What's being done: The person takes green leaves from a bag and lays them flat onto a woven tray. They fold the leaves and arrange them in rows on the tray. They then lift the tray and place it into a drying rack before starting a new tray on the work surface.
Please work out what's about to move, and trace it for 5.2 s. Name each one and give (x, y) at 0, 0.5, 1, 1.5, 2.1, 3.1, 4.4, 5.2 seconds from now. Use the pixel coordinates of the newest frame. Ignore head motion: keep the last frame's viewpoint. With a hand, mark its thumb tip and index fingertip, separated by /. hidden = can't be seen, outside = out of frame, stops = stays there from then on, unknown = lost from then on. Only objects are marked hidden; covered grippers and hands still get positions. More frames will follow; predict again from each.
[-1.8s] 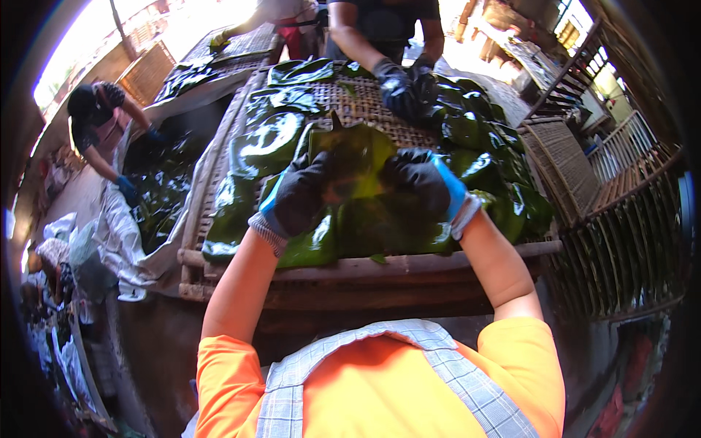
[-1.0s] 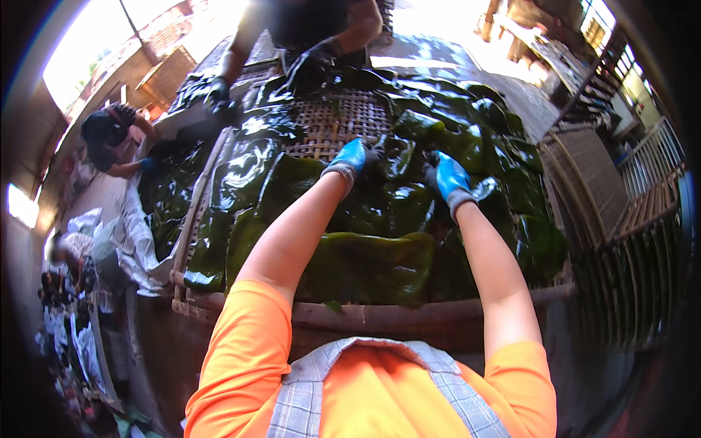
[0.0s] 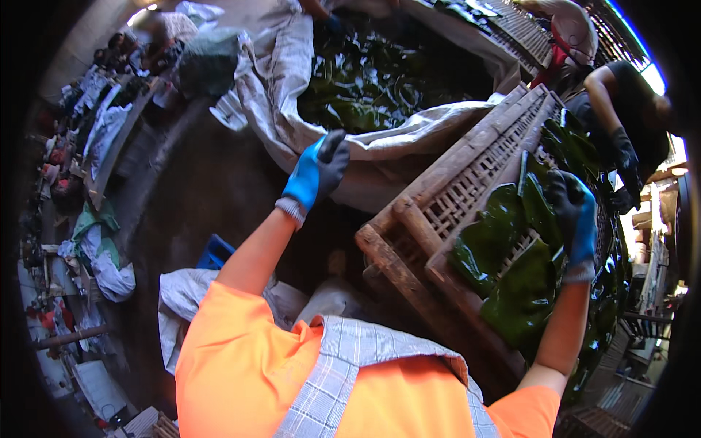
green leaf sheet: hidden hidden (363, 125) (379, 48) (589, 193) (556, 223) (543, 196) (543, 196)
left hand: (342, 147)/(341, 137) (347, 123)/(350, 104) (342, 113)/(341, 113) (381, 43)/(386, 45) (556, 168)/(556, 140) (573, 181)/(580, 197) (541, 138)/(545, 132) (343, 124)/(327, 104)
right hand: (555, 182)/(552, 177) (516, 173)/(522, 187) (517, 171)/(523, 186) (502, 148)/(517, 148) (615, 224)/(610, 216) (611, 262)/(604, 241) (604, 250)/(603, 253) (522, 179)/(531, 194)

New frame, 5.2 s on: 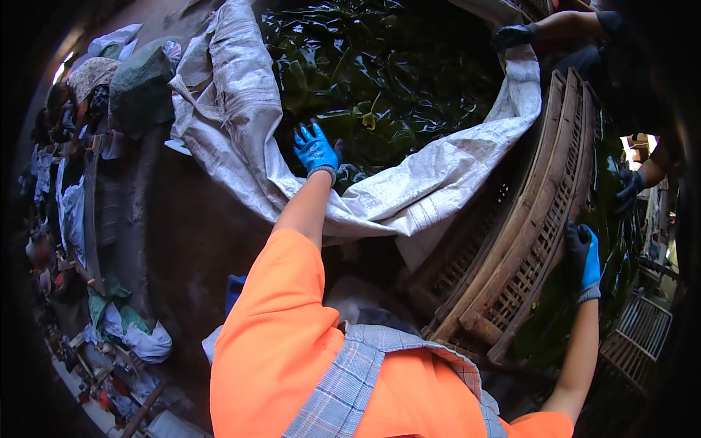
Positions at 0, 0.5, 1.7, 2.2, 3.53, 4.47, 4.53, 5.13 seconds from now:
folded green leaf: hidden (310, 151) (642, 268) (635, 344) (567, 418) (552, 355) (553, 347) (565, 347)
left hand: (340, 143)/(311, 121) (315, 145)/(307, 136) (375, 54)/(383, 27) (463, 161)/(465, 109) (521, 328)/(532, 306) (520, 257)/(524, 244) (518, 250)/(521, 235) (496, 227)/(486, 194)
right hand: (569, 225)/(575, 243) (567, 226)/(572, 240) (573, 191)/(565, 158) (599, 230)/(591, 212) (553, 381)/(559, 369) (556, 390)/(560, 378) (557, 390)/(561, 378) (563, 389)/(567, 381)

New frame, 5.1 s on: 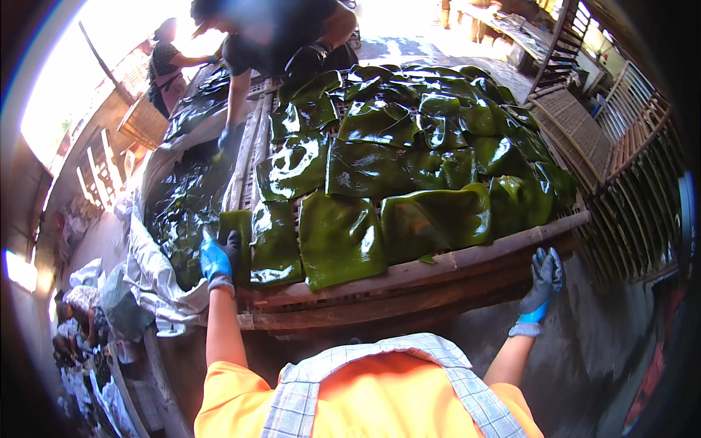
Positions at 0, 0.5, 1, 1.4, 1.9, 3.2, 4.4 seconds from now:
woven bamboo tray: (392, 151) (392, 151) (392, 151) (392, 151) (392, 151) (392, 151) (411, 164)
left hand: (231, 237)/(205, 231) (218, 273)/(214, 266) (222, 287)/(217, 276) (233, 271)/(228, 263) (240, 267)/(236, 262) (240, 268)/(238, 262) (257, 269)/(251, 257)
right hand: (548, 256)/(548, 245) (550, 238)/(548, 230) (548, 238)/(546, 227) (559, 256)/(558, 244) (549, 249)/(545, 237) (540, 253)/(537, 243) (591, 222)/(586, 216)

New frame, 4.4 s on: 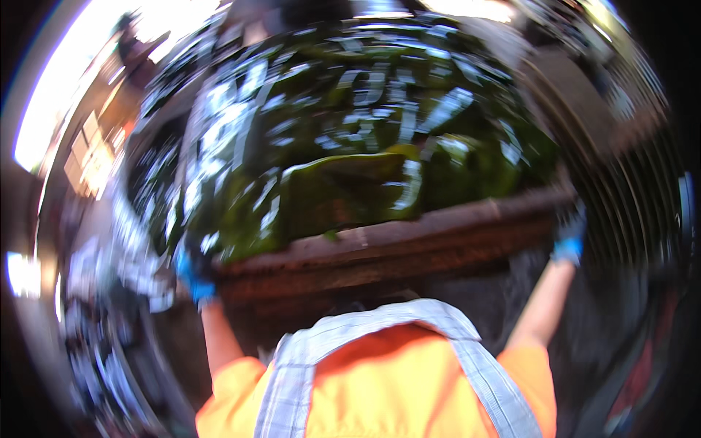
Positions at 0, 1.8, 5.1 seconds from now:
woven bamboo tray: (356, 126) (439, 97) hidden
left hand: (198, 241)/(194, 230) (232, 234)/(230, 215) unknown
right hand: (575, 203)/(571, 194) (603, 199)/(590, 179) unknown

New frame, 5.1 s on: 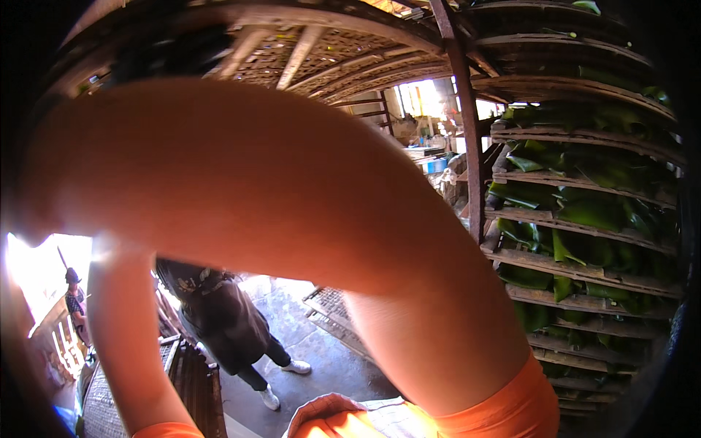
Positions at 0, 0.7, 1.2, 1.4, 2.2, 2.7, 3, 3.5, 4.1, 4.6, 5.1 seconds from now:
folded green leaf: hidden hidden hidden hidden hidden hidden hidden hidden (55, 368) (52, 369) (127, 400)
woven bamboo tray: (318, 49) (377, 68) hidden hidden hidden hidden hidden hidden hidden hidden hidden
left hand: (202, 57)/(197, 50) (384, 135)/(397, 136) (365, 316)/(367, 319) (342, 392)/(339, 386) unknown
right hand: (44, 146)/(42, 128) (430, 39)/(436, 26) (405, 109)/(413, 97) (339, 241)/(333, 237) (144, 421)/(141, 401) (164, 431)/(145, 409) (154, 430)/(137, 411) (87, 398)/(90, 392) unknown

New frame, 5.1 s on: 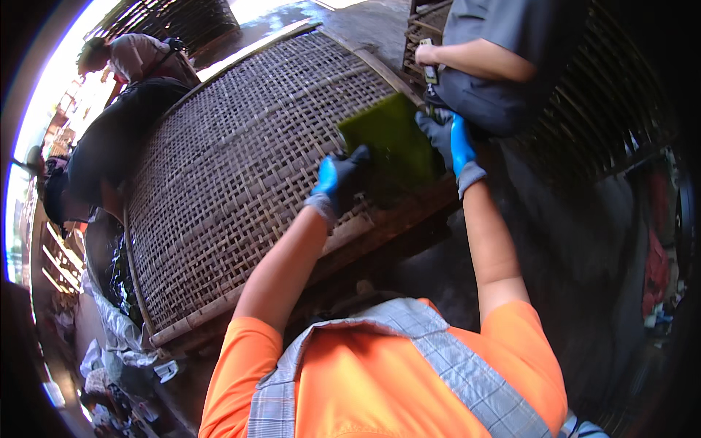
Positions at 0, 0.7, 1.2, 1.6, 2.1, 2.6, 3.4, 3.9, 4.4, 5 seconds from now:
bunch of wet green leaves: hidden hidden hidden hidden (148, 292) (148, 292) (175, 303) (156, 299) (167, 298) (182, 296)
left hand: (365, 150)/(371, 157) (173, 328)/(174, 312) (138, 363)/(137, 353) (131, 357)/(130, 352) (149, 312)/(151, 310) (130, 312)/(128, 324) (165, 295)/(167, 289) (135, 310)/(128, 319) (150, 313)/(153, 310) (155, 317)/(159, 314)
right hand: (420, 119)/(419, 120) (449, 98)/(460, 84) (194, 218)/(188, 198) (192, 223)/(192, 207) (113, 288)/(112, 283) (126, 277)/(133, 265) (150, 291)/(155, 285) (132, 292)/(133, 285) (152, 302)/(158, 298) (165, 279)/(172, 267)

